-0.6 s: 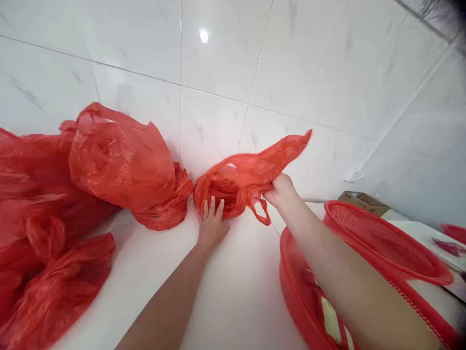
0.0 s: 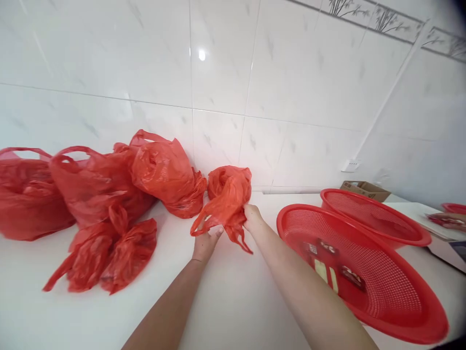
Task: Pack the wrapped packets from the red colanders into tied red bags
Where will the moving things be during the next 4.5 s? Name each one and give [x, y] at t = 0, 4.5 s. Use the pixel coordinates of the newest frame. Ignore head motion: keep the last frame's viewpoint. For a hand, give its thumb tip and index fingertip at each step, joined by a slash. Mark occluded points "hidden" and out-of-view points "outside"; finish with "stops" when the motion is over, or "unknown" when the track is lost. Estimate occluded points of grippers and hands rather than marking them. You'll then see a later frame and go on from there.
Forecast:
red plastic bag for packets: [226, 209] [236, 252]
left hand: [222, 227]/[210, 211] [229, 253]/[237, 251]
right hand: [237, 203]/[238, 204] [245, 227]/[245, 230]

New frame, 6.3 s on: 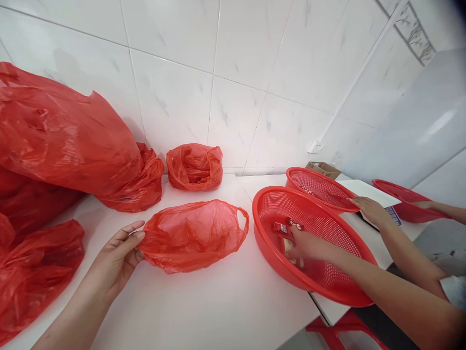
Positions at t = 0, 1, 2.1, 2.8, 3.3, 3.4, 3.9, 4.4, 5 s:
red plastic bag for packets: [192, 236] [193, 237] [194, 242] [196, 237] [196, 238] [196, 238] [190, 240] [192, 243] [182, 224]
bunch of wrapped packets: [290, 241] hidden [192, 236] [192, 235] [192, 235] [192, 235] [192, 235] [193, 235] hidden
small red wrapped packet: hidden hidden hidden hidden hidden [277, 216] [181, 251] [184, 253] hidden
left hand: [150, 236]/[145, 222] [152, 235]/[147, 223] [147, 236]/[145, 226] [150, 236]/[146, 226] [147, 236]/[144, 226] [146, 236]/[144, 226] [139, 236]/[137, 226] [156, 235]/[151, 219] [115, 172]/[101, 152]

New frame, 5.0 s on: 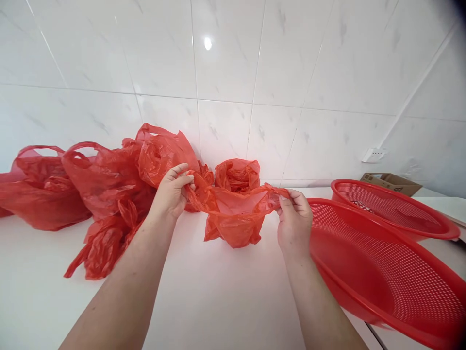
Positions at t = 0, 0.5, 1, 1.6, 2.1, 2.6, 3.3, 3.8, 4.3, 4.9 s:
red plastic bag for packets: [234, 216] [224, 231] [229, 233] [229, 237] [232, 245] [233, 247] [234, 261] [235, 255] [234, 253] [241, 250]
left hand: [196, 178]/[189, 166] [184, 182]/[177, 171] [221, 233]/[220, 218] [211, 219]/[211, 219] [212, 221]/[210, 229] [216, 221]/[213, 228] [231, 234]/[227, 228] [228, 224]/[231, 232] [224, 224]/[220, 229] [232, 235]/[234, 236]
right hand: [281, 194]/[279, 192] [270, 186]/[270, 184] unknown

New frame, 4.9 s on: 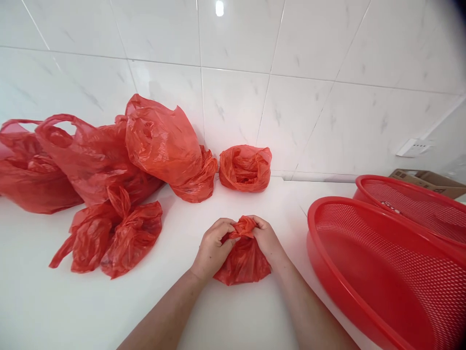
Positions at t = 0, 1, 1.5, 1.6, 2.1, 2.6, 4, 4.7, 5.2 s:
red plastic bag for packets: [244, 256] [242, 238] [243, 242] [243, 242] [240, 247] [232, 241] [196, 251] [65, 299] [29, 284]
small tied red bag: [90, 238] [90, 238] [90, 238] [90, 238] [90, 238] [90, 238] [90, 238] [90, 238] [82, 229]
small tied red bag: [133, 237] [133, 237] [133, 237] [133, 237] [133, 237] [133, 237] [133, 237] [133, 237] [136, 228]
left hand: [234, 237]/[237, 238] [207, 219]/[214, 224] [223, 232]/[221, 215] [229, 247]/[222, 210] [238, 253]/[241, 224] [235, 242]/[232, 219] [186, 245]/[197, 224] [41, 273]/[4, 252] [143, 245]/[143, 227]
right hand: [248, 230]/[241, 221] [273, 218]/[267, 214] [271, 213]/[266, 209] [268, 216]/[264, 206] [237, 251]/[234, 226] [240, 235]/[238, 237] [254, 216]/[243, 222] [246, 220]/[240, 226] [244, 222]/[239, 226]

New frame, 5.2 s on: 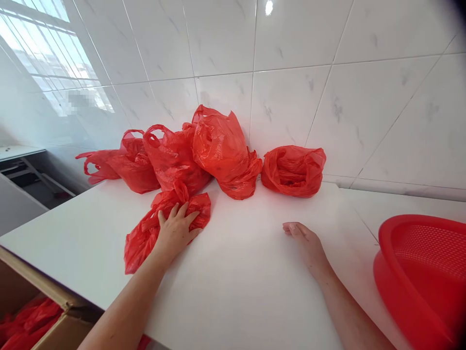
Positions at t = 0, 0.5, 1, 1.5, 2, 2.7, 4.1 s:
small tied red bag: [162, 206] [145, 203] stops
small tied red bag: [194, 212] [173, 210] [169, 214] stops
rolled-open red bag of spare bags: [293, 171] [293, 171] [293, 171] [293, 171] [292, 169] [294, 186] [302, 172]
left hand: [199, 226]/[198, 212] [174, 220]/[175, 212] [211, 209]/[214, 203] [297, 173]/[300, 170] [297, 177]/[301, 179] [300, 211]/[302, 211] unknown
right hand: [290, 224]/[284, 228] [289, 224]/[284, 228] [285, 224]/[280, 229] [286, 222]/[288, 234] [286, 222]/[285, 229] [309, 215]/[324, 202] [325, 208]/[326, 202]

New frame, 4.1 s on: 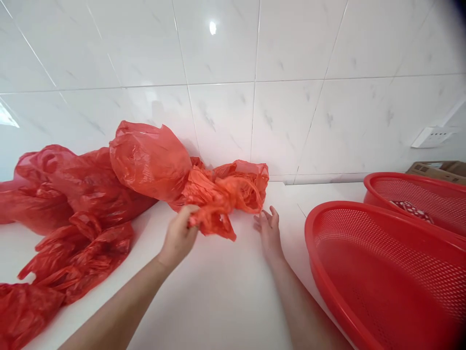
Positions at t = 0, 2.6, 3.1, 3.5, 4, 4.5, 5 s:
empty red plastic bag: hidden [248, 194] [228, 205] [219, 233] [204, 276] [218, 241] [212, 242]
crumpled red plastic bag: hidden [206, 205] [195, 216] [182, 228] stops
right hand: [266, 212]/[270, 205] [259, 220]/[258, 207] [234, 231]/[233, 232] unknown

